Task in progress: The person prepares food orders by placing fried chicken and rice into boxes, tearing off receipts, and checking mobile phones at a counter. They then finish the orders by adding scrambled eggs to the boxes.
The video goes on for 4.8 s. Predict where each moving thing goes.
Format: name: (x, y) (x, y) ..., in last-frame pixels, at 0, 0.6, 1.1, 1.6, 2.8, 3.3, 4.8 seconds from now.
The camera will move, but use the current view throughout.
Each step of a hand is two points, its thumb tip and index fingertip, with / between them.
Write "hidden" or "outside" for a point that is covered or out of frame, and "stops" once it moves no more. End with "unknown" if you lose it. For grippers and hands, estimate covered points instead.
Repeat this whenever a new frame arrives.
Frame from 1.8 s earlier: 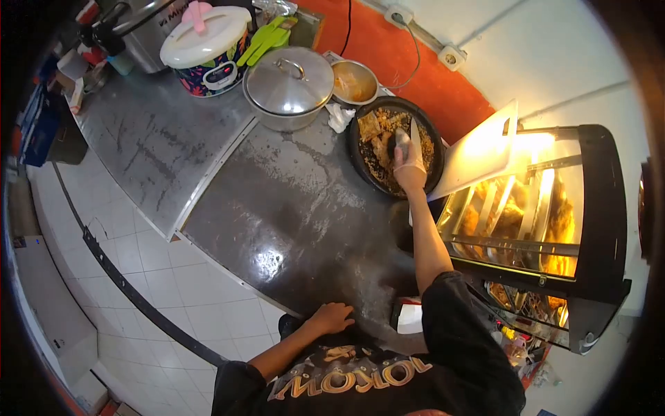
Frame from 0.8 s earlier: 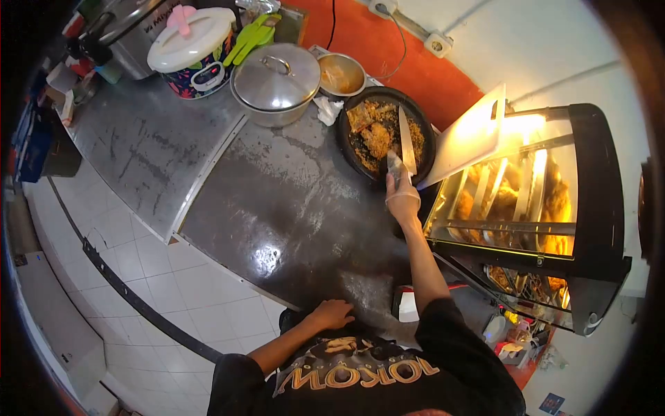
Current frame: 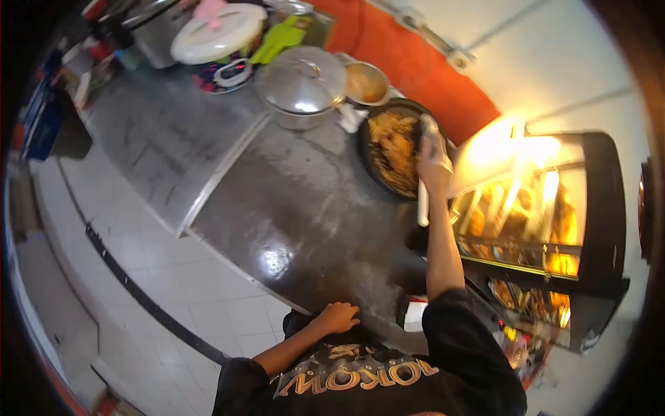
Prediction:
stone pestle: (427, 131) (412, 153) (422, 122) hidden hidden hidden (471, 171)
smashed fried chicken piece: (397, 148) (397, 148) (397, 148) (414, 129) (417, 138) (404, 248) (482, 335)
left hand: (359, 321)/(356, 312) (358, 324)/(355, 313) (343, 273)/(338, 266) (320, 245)/(310, 246) (329, 255)/(309, 257) (325, 254)/(308, 259) (428, 288)/(425, 286)
right hand: (427, 140)/(435, 134) (409, 159)/(415, 144) (416, 127)/(427, 119) (394, 138)/(401, 126) (410, 138)/(412, 134) (414, 239)/(398, 225) (481, 357)/(474, 351)

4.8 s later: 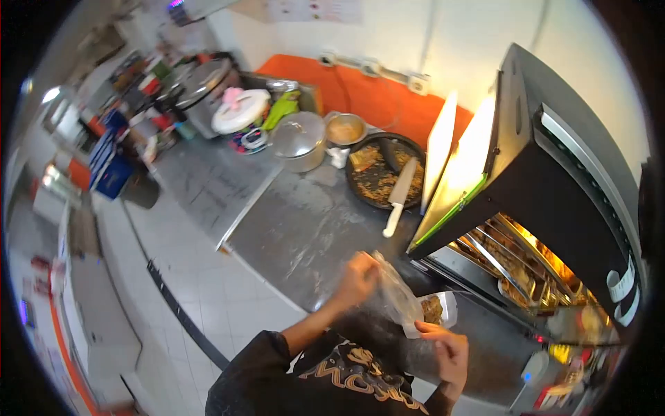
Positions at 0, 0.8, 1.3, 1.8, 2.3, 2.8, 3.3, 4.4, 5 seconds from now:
smashed fried chicken piece: (431, 309) (435, 313) (425, 326) (472, 357) (479, 367) (475, 361) (461, 354) (465, 356) (473, 356)
paper meal box with rice: (436, 311) (426, 317) (417, 321) (463, 350) (472, 358) (467, 353) (458, 348) (463, 349) (465, 349)
sliding glass warmer door: (567, 320) (567, 320) (567, 320) (567, 320) (543, 287) (547, 305) (548, 299) (485, 246) (459, 185)
white paper receipt: (623, 272) (623, 272) (623, 272) (623, 272) (623, 272) (623, 272) (623, 272) (623, 272) (616, 240)
left hand: (379, 267)/(377, 266) (365, 194)/(359, 174) (398, 308)/(399, 301) (478, 309)/(473, 308) (491, 243)/(481, 238) (527, 272)/(522, 270) (536, 295)/(538, 282) (438, 233)/(414, 230) (605, 245)/(607, 210)
right hand: (433, 339)/(425, 330) (454, 307)/(458, 307) (450, 335)/(449, 334) (487, 362)/(488, 361) (493, 370)/(493, 369) (491, 367)/(491, 365) (476, 363)/(482, 359) (478, 364)/(485, 362) (492, 358)/(495, 350)

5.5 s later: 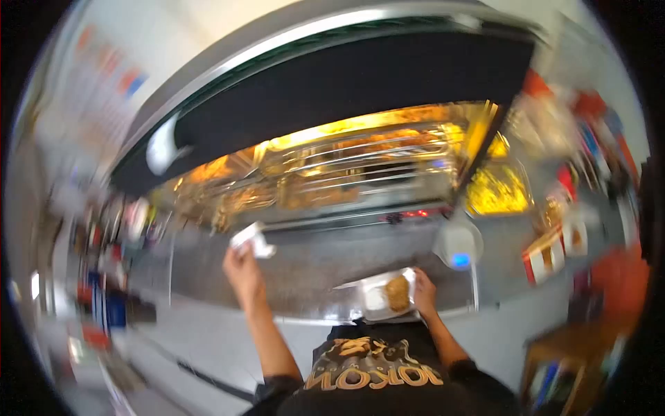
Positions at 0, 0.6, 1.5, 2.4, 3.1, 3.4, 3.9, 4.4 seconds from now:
smashed fried chicken piece: (397, 293) (398, 292) (406, 289) (408, 289) (402, 287) (420, 284) (464, 276) (425, 280)
paper meal box with rice: (387, 294) (388, 291) (396, 287) (400, 288) (392, 284) (410, 282) (456, 275) (419, 280)
white paper receipt: (253, 241) (225, 240) (132, 178) (140, 154) hidden hidden hidden hidden
white paper receipt: (163, 146) (163, 146) (163, 146) (163, 146) (159, 142) (284, 197) (482, 281) hidden
left hand: (245, 241)/(246, 239) (210, 234)/(225, 228) (125, 178)/(131, 171) (141, 162)/(130, 159) (144, 146)/(140, 132) unknown
right hand: (413, 279)/(412, 270) (417, 273)/(417, 268) (423, 275)/(428, 269) (423, 273)/(431, 269) (418, 275)/(425, 269) unknown

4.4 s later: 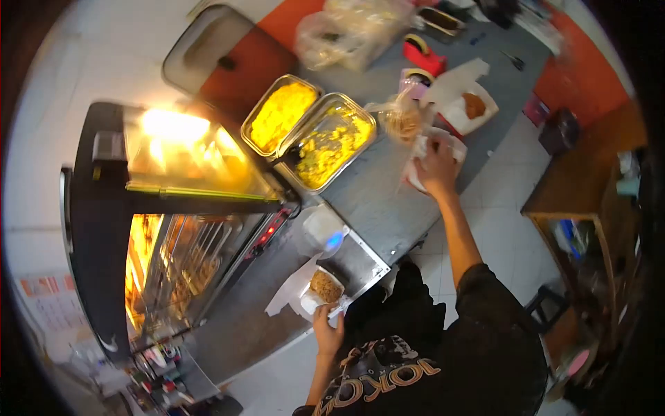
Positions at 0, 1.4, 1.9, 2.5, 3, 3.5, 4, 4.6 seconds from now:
paper meal box with rice: (317, 292) (303, 287) (297, 285) (297, 285) (297, 285) (297, 285) (297, 285) (301, 299)
black serving spoon: (292, 158) (308, 143) (256, 121) (273, 136) (281, 120) (281, 131) (290, 117) (318, 202)
scoop of scrambled egg: hidden hidden hidden hidden hidden hidden (287, 122) (300, 211)
left hand: (343, 312)/(338, 306) (320, 294)/(322, 316) (279, 140)/(288, 138) (268, 142)/(278, 138) (277, 142)/(286, 141) (268, 141)/(284, 136) (267, 145)/(283, 143) (294, 313)/(286, 313)
right hand: (420, 153)/(427, 140) (323, 141)/(321, 137) (262, 118)/(254, 111) (278, 134)/(272, 132) (278, 119)/(292, 118) (287, 126)/(277, 127) (286, 116)/(293, 118) (308, 198)/(314, 206)

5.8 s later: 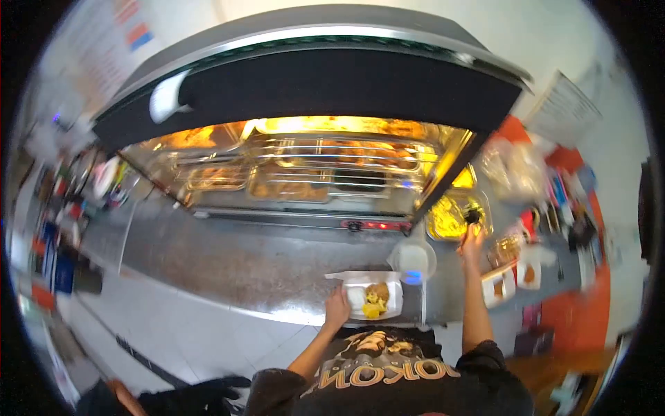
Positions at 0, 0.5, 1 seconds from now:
right hand: (470, 224)/(478, 222) (438, 270)/(436, 271) (400, 290)/(400, 289)

